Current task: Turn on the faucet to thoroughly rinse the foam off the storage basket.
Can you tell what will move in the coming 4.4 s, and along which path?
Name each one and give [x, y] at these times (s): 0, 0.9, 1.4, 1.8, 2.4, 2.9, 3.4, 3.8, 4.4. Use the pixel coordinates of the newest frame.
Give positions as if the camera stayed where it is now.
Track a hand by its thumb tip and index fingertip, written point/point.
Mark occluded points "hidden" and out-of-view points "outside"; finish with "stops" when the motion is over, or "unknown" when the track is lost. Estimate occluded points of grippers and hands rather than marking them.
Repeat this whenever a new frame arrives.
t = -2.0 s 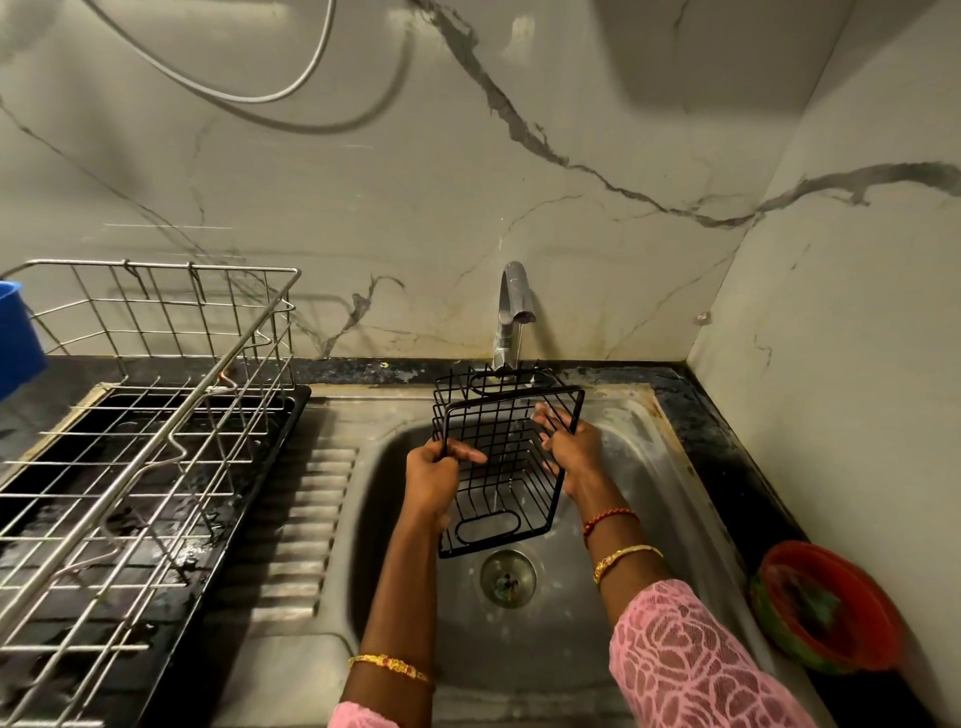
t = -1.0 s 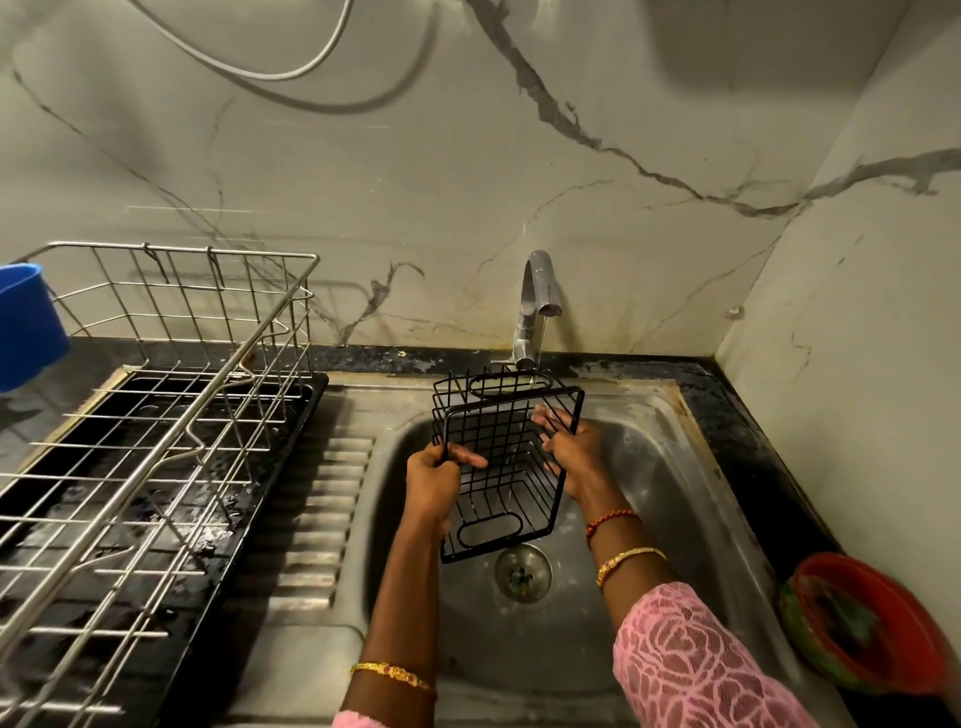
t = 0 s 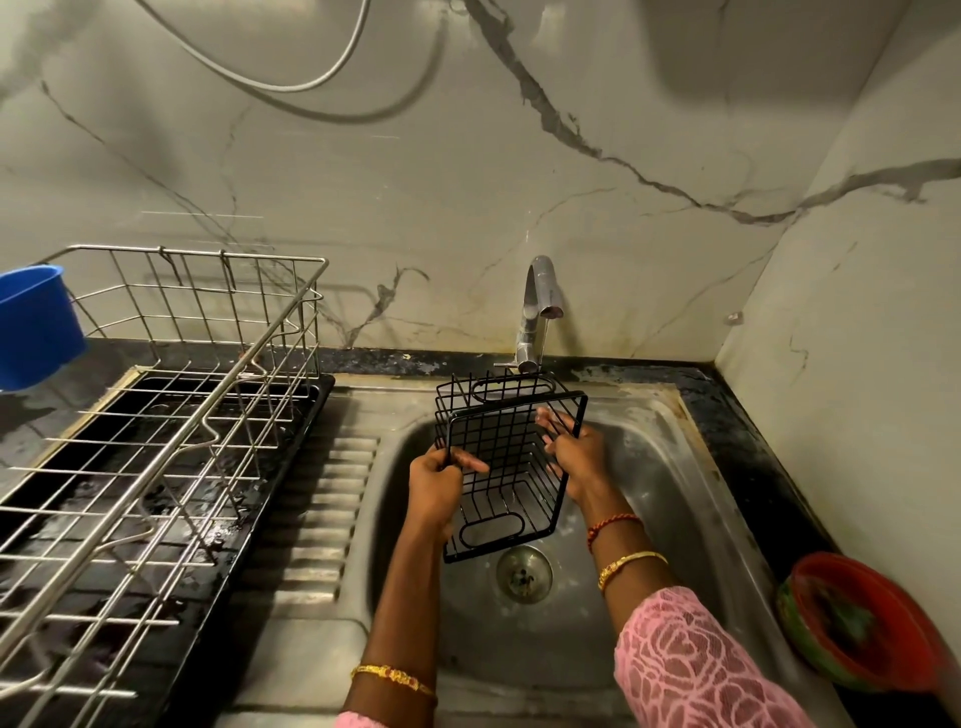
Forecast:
black wire storage basket: [505, 462] [496, 460] [501, 468] [500, 474] [507, 456] [505, 451] [489, 456] [477, 458] [485, 466]
left hand: [448, 485]/[480, 468] [448, 485]/[480, 465] [454, 494]/[486, 478] [457, 504]/[489, 488] [465, 490]/[497, 476] [469, 483]/[497, 471] [450, 484]/[475, 461] [439, 491]/[460, 464] [441, 494]/[457, 471]
right hand: [551, 450]/[541, 419] [550, 422]/[550, 401] [553, 437]/[552, 413] [550, 439]/[548, 417] [555, 418]/[557, 398] [549, 413]/[550, 395] [529, 383]/[510, 382] [520, 364]/[511, 365] [508, 342]/[510, 353]

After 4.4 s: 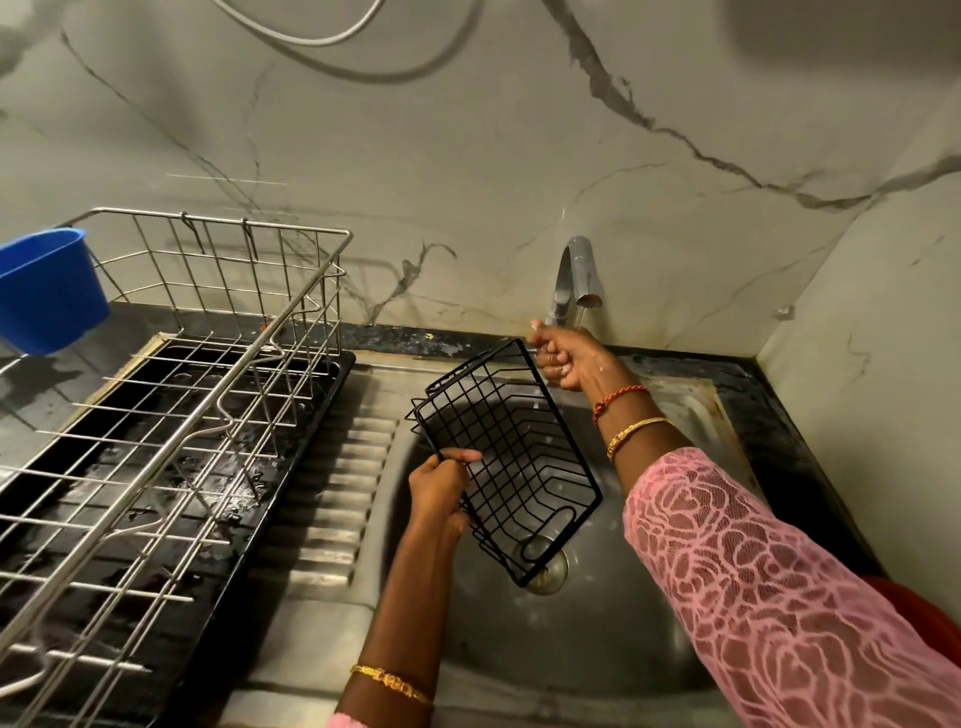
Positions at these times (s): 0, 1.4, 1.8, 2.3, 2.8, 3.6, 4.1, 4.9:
black wire storage basket: [506, 458] [547, 450] [586, 425] [579, 427] [562, 436] [524, 429] [505, 427] [556, 398]
left hand: [459, 483]/[477, 461] [507, 481]/[511, 463] [536, 430]/[549, 419] [535, 439]/[545, 433] [479, 428]/[463, 405] [427, 395]/[443, 407] [410, 421]/[426, 418] [466, 419]/[466, 411]
right hand: [537, 328]/[539, 341] [623, 459]/[595, 441] [667, 465]/[658, 440] [651, 424]/[679, 413] [611, 391]/[633, 384] [620, 387]/[612, 379] [598, 382]/[589, 371] [651, 352]/[640, 340]

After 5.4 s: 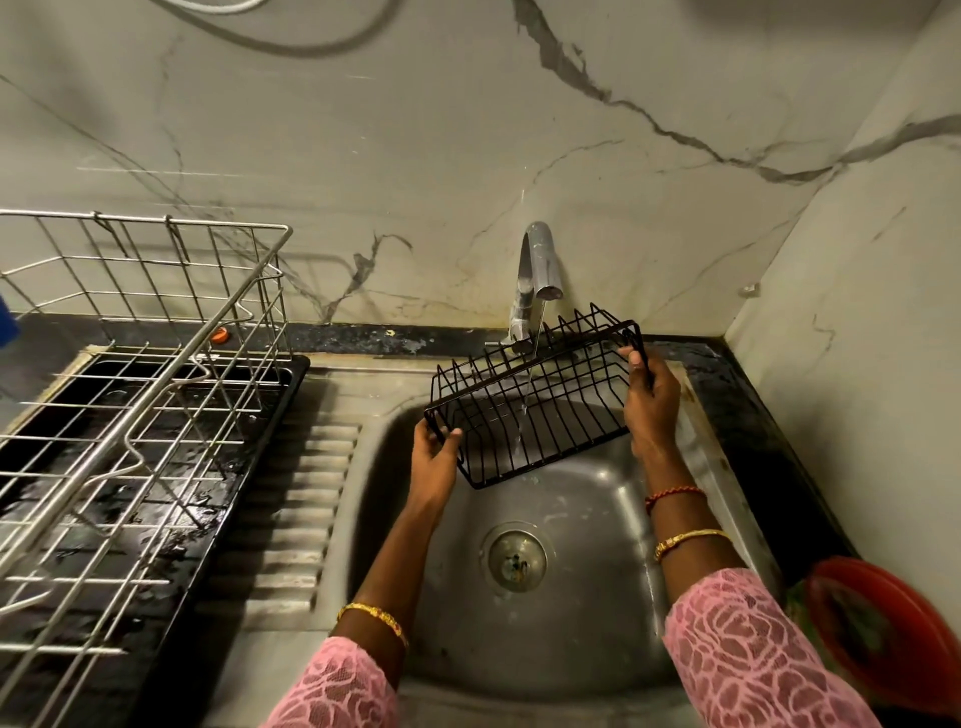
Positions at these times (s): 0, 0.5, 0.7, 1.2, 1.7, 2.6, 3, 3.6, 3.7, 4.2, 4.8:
black wire storage basket: [533, 396] [551, 385] [555, 381] [545, 366] [577, 361] [564, 401] [554, 420] [526, 433] [525, 432] [539, 431] [548, 437]
left hand: [457, 435]/[443, 418] [463, 457]/[449, 422] [462, 451]/[451, 416] [490, 437]/[475, 407] [494, 412]/[492, 383] [466, 407]/[467, 398] [456, 387]/[463, 371] [449, 384]/[453, 374] [449, 384]/[452, 375] [480, 366]/[482, 361] [526, 345]/[517, 351]
right hand: [638, 356]/[624, 349] [652, 361]/[639, 357] [657, 364]/[642, 358] [654, 342]/[656, 323] [695, 370]/[693, 351] [657, 453]/[645, 430] [646, 461]/[615, 468] [604, 442]/[599, 448] [602, 395]/[607, 388] [612, 366]/[603, 349] [634, 373]/[620, 354]

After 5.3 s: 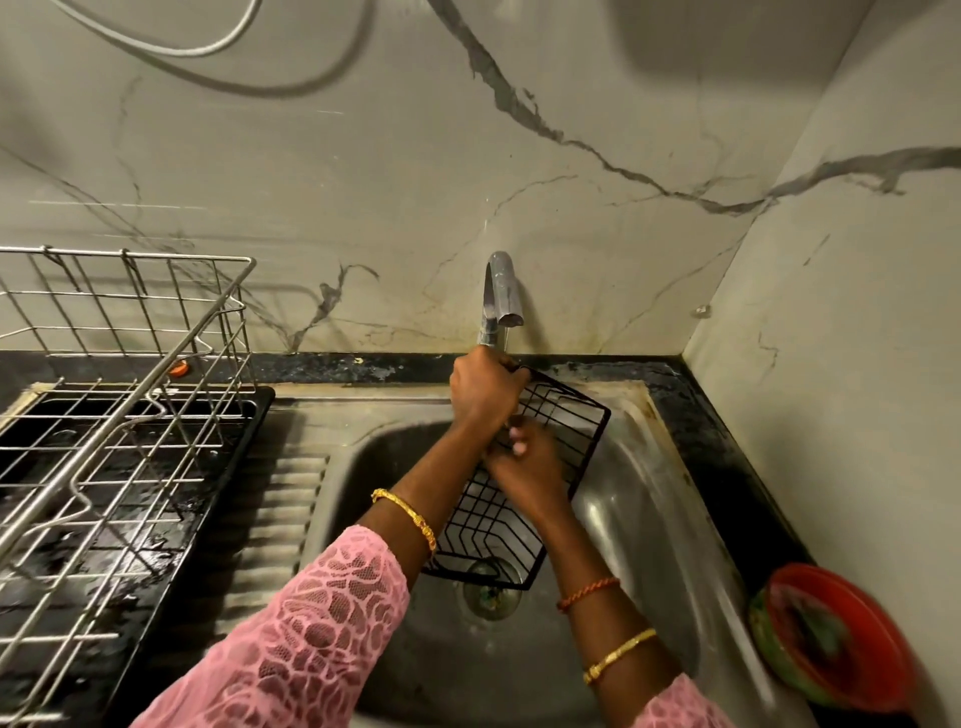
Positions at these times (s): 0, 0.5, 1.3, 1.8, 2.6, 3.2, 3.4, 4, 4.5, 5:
black wire storage basket: [514, 480] [502, 470] [516, 436] [508, 441] [472, 466] [454, 459] [455, 464] [449, 451] [420, 464] [433, 462]
left hand: [521, 371]/[517, 376] [546, 367]/[536, 367] [434, 418]/[443, 433] [400, 448]/[435, 468] [390, 449]/[382, 411] [376, 450]/[359, 414] [375, 462]/[361, 414] [377, 474]/[363, 407] [350, 495]/[316, 438] [384, 502]/[351, 442]
right hand: [481, 453]/[497, 427] [466, 437]/[461, 428] [512, 413]/[505, 394] [493, 405]/[484, 390] [485, 381]/[451, 392] [500, 381]/[499, 388] [500, 372]/[491, 378] [567, 384]/[563, 385] [514, 366]/[512, 374] [488, 386]/[488, 389]

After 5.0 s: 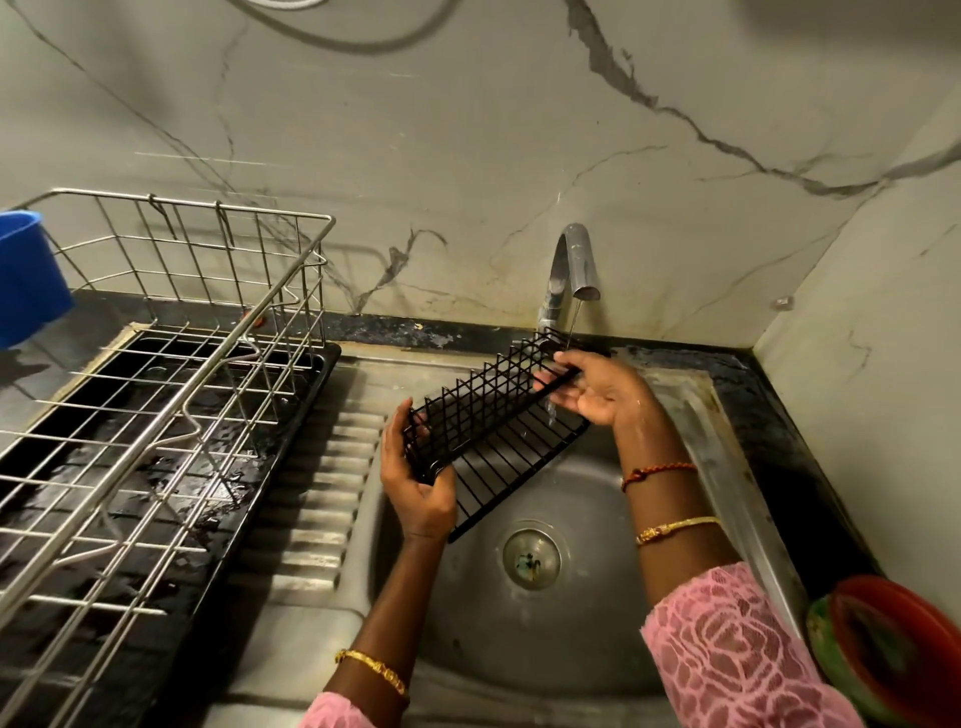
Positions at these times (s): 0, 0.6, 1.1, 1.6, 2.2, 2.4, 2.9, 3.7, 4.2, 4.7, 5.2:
black wire storage basket: [493, 429] [608, 414] [636, 409] [656, 409] [585, 431] [572, 440] [577, 432] [558, 442] [534, 455] [545, 464] [543, 456]
left hand: [444, 462]/[415, 402] [505, 402]/[500, 370] [525, 379]/[518, 366] [569, 391]/[539, 341] [545, 373]/[516, 353] [557, 374]/[520, 351] [569, 361]/[546, 339] [540, 361]/[532, 328] [487, 447]/[496, 458] [501, 458]/[503, 476] [502, 454]/[494, 470]
right hand: [552, 360]/[551, 363] [654, 380]/[653, 368] [692, 372]/[698, 362] [722, 393]/[718, 386] [684, 497]/[662, 483] [655, 491]/[640, 488] [617, 481]/[609, 497] [637, 373]/[628, 367] [601, 388]/[594, 398] [570, 381]/[553, 369] [560, 372]/[544, 386]

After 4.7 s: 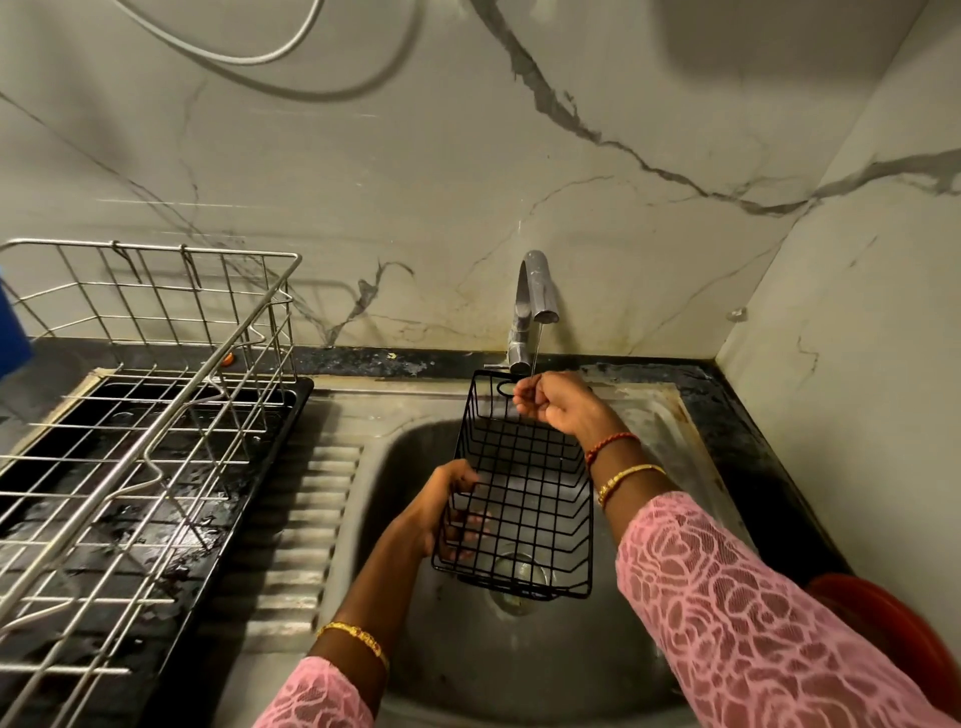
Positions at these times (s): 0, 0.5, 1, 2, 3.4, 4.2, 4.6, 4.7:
black wire storage basket: [520, 485] [518, 477] [489, 473] [524, 457] [536, 469] [511, 456] [529, 473] [535, 472]
left hand: [476, 482]/[480, 500] [477, 477]/[470, 494] [448, 463]/[452, 483] [468, 494]/[488, 458] [453, 480]/[415, 455] [434, 506]/[463, 529] [413, 404]/[419, 414] [448, 364]/[450, 377]
right hand: [540, 401]/[522, 390] [530, 393]/[515, 407] [541, 416]/[522, 431] [619, 384]/[610, 389] [635, 417]/[622, 445] [534, 352]/[549, 372] [510, 364]/[531, 389] [516, 365]/[539, 394]

